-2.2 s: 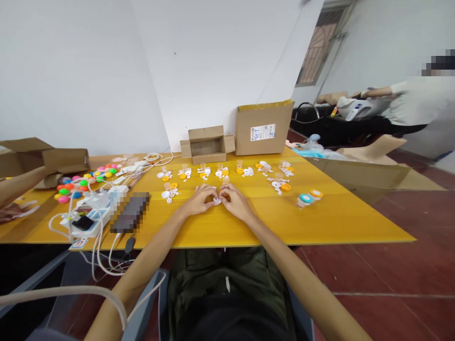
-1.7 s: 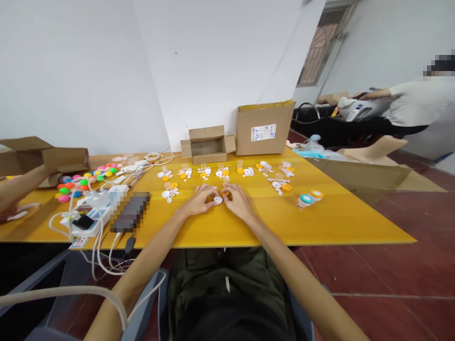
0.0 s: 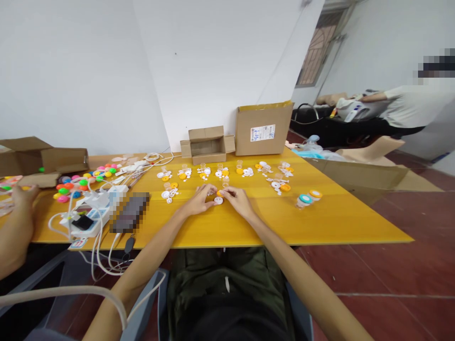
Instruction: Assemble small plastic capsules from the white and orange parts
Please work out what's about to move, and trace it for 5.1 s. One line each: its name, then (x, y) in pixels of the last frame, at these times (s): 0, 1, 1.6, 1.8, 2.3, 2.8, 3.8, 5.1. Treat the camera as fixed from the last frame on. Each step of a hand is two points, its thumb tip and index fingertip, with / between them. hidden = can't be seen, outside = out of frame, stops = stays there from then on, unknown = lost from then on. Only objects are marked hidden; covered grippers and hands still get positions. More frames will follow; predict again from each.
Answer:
right hand: (218, 192)/(219, 198) (218, 191)/(218, 199) (217, 193)/(216, 201) (217, 195)/(215, 201) (215, 198)/(213, 202) stops

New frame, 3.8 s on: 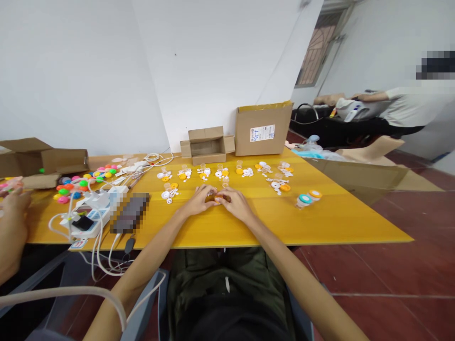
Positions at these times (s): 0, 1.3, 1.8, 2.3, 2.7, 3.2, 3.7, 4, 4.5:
orange plastic cap: (218, 198) (218, 198) (218, 198) (218, 198) (218, 198) (218, 197) (223, 193) (227, 191) hidden
left hand: (217, 203)/(217, 196) (217, 203)/(217, 196) (215, 202)/(217, 195) (216, 202)/(217, 195) (217, 202)/(217, 196) (216, 201)/(217, 196) (210, 197)/(214, 192) (209, 195)/(210, 192) (202, 195)/(206, 194)
right hand: (216, 198)/(212, 200) (216, 199)/(213, 200) (216, 199)/(212, 199) (216, 198)/(213, 199) (215, 199)/(214, 200) (215, 200)/(213, 199) (220, 195)/(218, 195) (224, 192)/(220, 189) (214, 195)/(208, 194)

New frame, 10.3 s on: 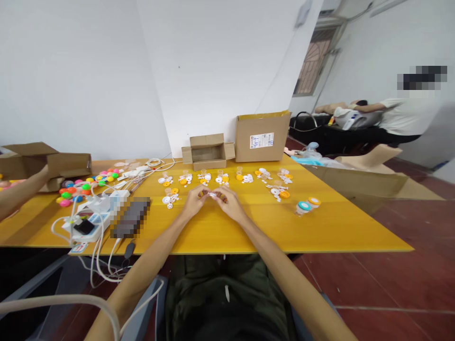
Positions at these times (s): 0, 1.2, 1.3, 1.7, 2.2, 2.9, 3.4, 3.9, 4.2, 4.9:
left hand: (208, 195)/(211, 195) (210, 197)/(212, 197) (212, 196)/(213, 197) (213, 196)/(213, 197) (215, 198)/(212, 198) (216, 199)/(210, 199) (216, 200)/(210, 200) (218, 199)/(212, 199) (214, 195)/(209, 195) (209, 191)/(206, 192)

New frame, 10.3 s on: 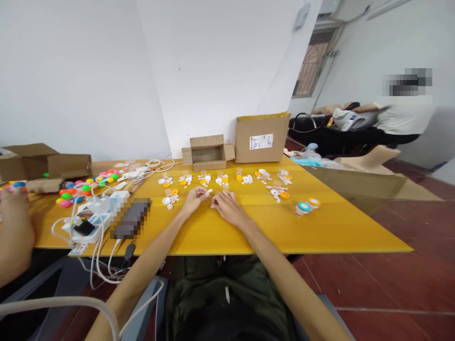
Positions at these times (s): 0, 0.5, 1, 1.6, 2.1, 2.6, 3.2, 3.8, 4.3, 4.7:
small white plastic insert: (212, 207) (211, 207) (211, 206) (211, 206) (212, 207) (217, 197) stops
right hand: (210, 205)/(212, 206) (210, 205)/(211, 207) (212, 206)/(208, 206) (211, 208)/(206, 205) (211, 207)/(210, 208) (216, 197)/(215, 198) stops

